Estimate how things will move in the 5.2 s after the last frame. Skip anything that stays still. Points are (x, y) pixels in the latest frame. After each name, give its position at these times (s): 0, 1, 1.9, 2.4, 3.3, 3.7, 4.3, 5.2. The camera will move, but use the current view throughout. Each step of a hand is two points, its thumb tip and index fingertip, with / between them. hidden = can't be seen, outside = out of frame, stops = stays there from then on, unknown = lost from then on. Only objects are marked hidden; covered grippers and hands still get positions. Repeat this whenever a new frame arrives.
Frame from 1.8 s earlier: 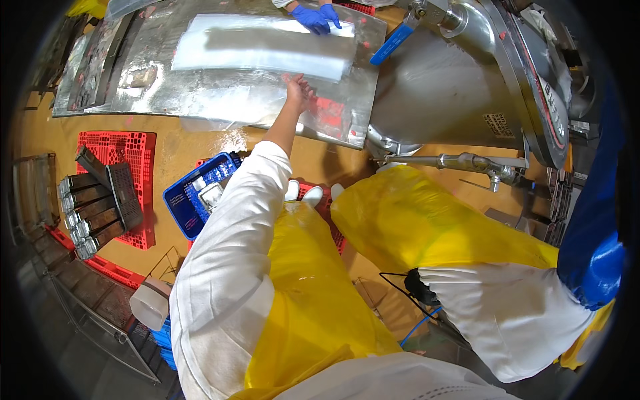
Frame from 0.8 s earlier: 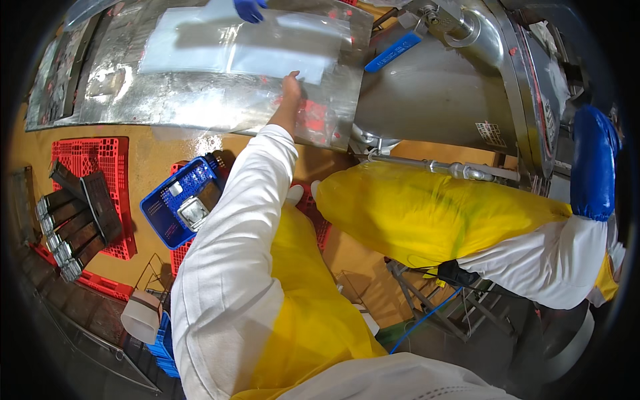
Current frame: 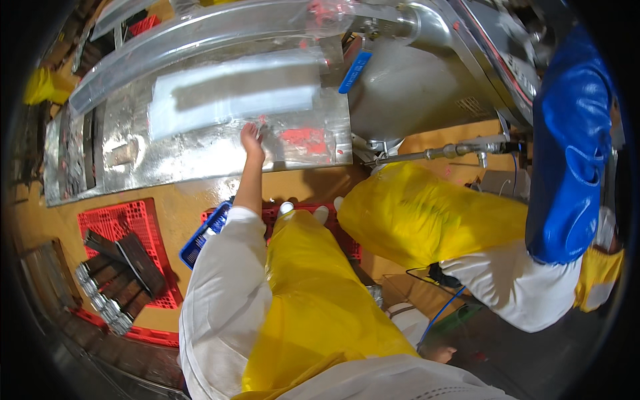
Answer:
left hand: (247, 125)/(248, 121) (211, 209)/(211, 209) (276, 127)/(265, 117) (285, 101)/(280, 82) (285, 98)/(282, 78) (229, 84)/(218, 76) (57, 106)/(71, 91) (48, 90)/(57, 80)
right hand: (457, 347)/(445, 351) (456, 317)/(449, 315) (459, 321)/(450, 322) (449, 334)/(448, 337) (455, 335)/(445, 339) (452, 173)/(459, 167) (388, 192)/(379, 191) (368, 221)/(373, 222)

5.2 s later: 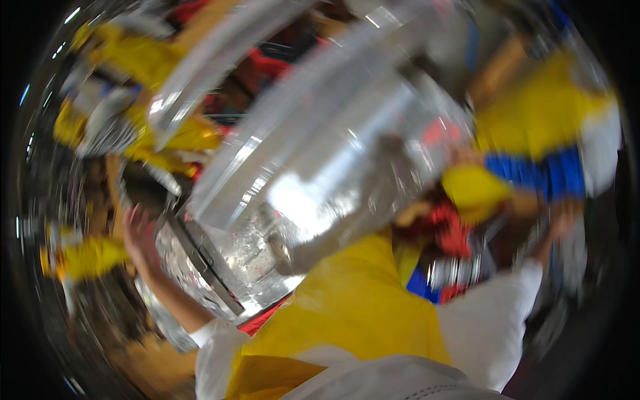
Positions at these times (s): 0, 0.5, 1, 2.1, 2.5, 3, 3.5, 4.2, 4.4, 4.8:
long rectangular steel mold with latched lid: hidden (513, 251) (420, 278) (260, 285) (199, 264) (347, 82) (358, 87) (337, 106) (334, 113) (329, 94)
small square metal plate: hidden hidden hidden hidden hidden hidden (195, 276) (219, 285) (226, 288) (190, 271)
left hand: (127, 227)/(132, 213) (150, 217)/(153, 207) (204, 248)/(207, 239) (198, 327)/(202, 323) (166, 322)/(159, 310) (224, 287)/(220, 284) (203, 274)/(196, 279) (235, 292)/(225, 291) (231, 293)/(225, 294) (189, 282)/(186, 275)
right hand: (523, 166)/(525, 165) (549, 233)/(555, 233) (434, 265)/(435, 271) (324, 215)/(310, 210) (306, 162)/(277, 159) (400, 43)/(384, 40) (356, 37)/(373, 48) (338, 51)/(347, 64) (328, 54)/(335, 66) (338, 57)/(349, 75)

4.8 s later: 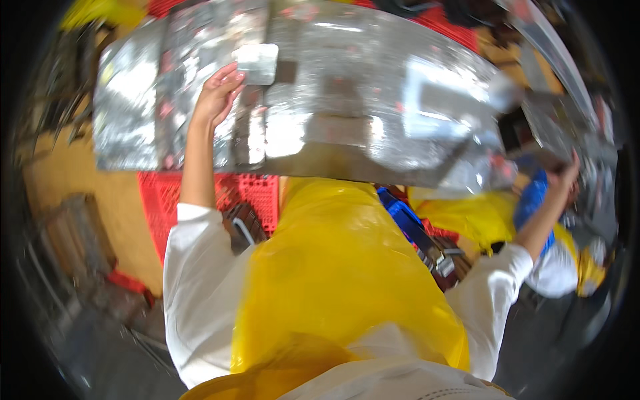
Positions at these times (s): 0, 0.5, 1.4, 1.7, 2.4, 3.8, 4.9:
small square metal plate: (257, 64) (501, 121) (490, 104) hidden hidden hidden hidden
left hand: (241, 77)/(240, 65) (499, 109)/(492, 102) (519, 103)/(510, 85) (513, 95)/(503, 79) (519, 96)/(510, 89) (512, 96)/(503, 80) (513, 92)/(503, 81)
right hand: (570, 148)/(554, 143) (572, 145)/(561, 137) (582, 175)/(584, 179) (574, 163)/(566, 151) unknown

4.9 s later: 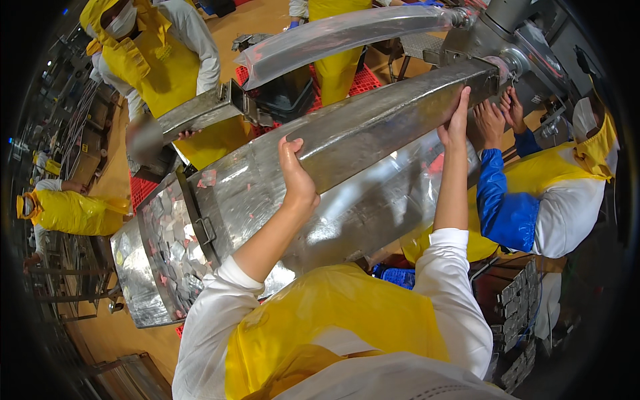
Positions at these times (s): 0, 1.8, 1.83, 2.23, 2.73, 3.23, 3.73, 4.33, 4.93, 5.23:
long rectangular steel mold with latched lid: (388, 120) (382, 125) (382, 125) (334, 149) (349, 143) (342, 149) (320, 157) (332, 149) (346, 137) (355, 140)
left hand: (290, 142)/(296, 135) (279, 146)/(289, 144) (278, 147)/(288, 144) (203, 196)/(221, 177) (236, 171)/(249, 162) (220, 183)/(229, 177) (195, 200)/(208, 192) (204, 193)/(216, 186) (226, 180)/(235, 173) (238, 173)/(246, 164)
right hand: (469, 91)/(448, 81) (463, 92)/(439, 92) (464, 92)/(440, 91) (419, 113)/(398, 101) (450, 103)/(427, 91) (437, 108)/(410, 96) (412, 116)/(387, 122) (477, 110)/(480, 111) (490, 84)/(494, 86) (496, 87)/(500, 87)

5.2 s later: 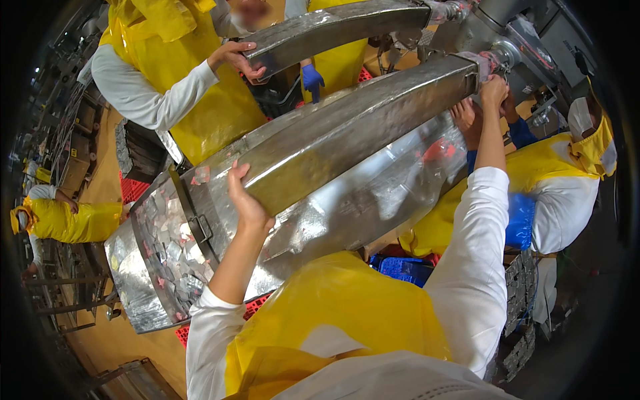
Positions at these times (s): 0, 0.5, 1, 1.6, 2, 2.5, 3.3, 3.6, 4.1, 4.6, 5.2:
long rectangular steel mold with latched lid: (358, 128) (365, 130) (359, 131) (352, 129) (339, 135) (326, 140) (299, 159) (294, 162) (277, 175) (249, 205) (228, 222)
left hand: (241, 164)/(248, 155) (249, 159)/(261, 149) (239, 167)/(247, 154) (225, 173)/(236, 165) (212, 184)/(226, 172) (192, 195)/(209, 184) (162, 223)/(176, 213) (154, 231)/(165, 222) (140, 244)/(154, 230) (127, 272)/(136, 266) (133, 289)/(142, 275)
right hand: (487, 77)/(490, 77) (499, 76)/(501, 75) (508, 122)/(510, 122) (496, 141)/(496, 141) (483, 138)/(483, 137) (455, 135)/(451, 134) (442, 87)/(413, 86) (430, 89)/(406, 88) (410, 97)/(392, 96) (387, 112)/(368, 109) (341, 138)/(315, 130)

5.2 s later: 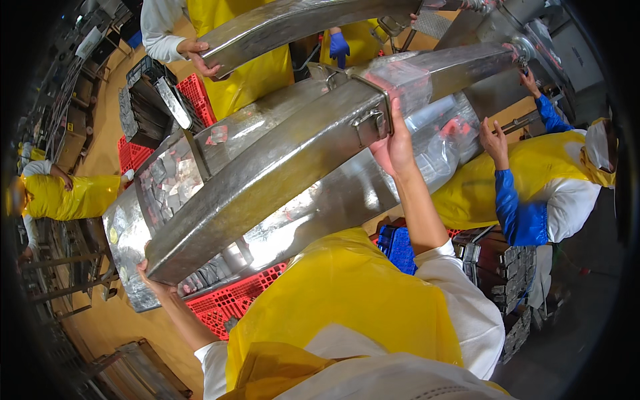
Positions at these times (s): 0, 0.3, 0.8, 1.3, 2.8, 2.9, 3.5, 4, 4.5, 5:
long rectangular steel mold with latched lid: (268, 178) (280, 177) (295, 217) (334, 253) (279, 234) (274, 238) (295, 235) (354, 208) (307, 249) (294, 383)
left hand: (141, 262)/(150, 245) (174, 263)/(179, 242) (233, 247)/(216, 236) (347, 194)/(309, 168) (230, 175)/(252, 178) (194, 152)/(223, 140) (360, 112)/(316, 106) (366, 147)/(329, 139) (279, 266)/(251, 274) outside
right hand: (400, 98)/(371, 88) (395, 97)/(375, 76) (368, 227)/(343, 169) (331, 227)/(327, 139) (291, 205)/(273, 176) (289, 214)/(265, 178) (340, 232)/(356, 177) (330, 248)/(352, 180) (323, 247)/(302, 220) (300, 334)/(270, 337)

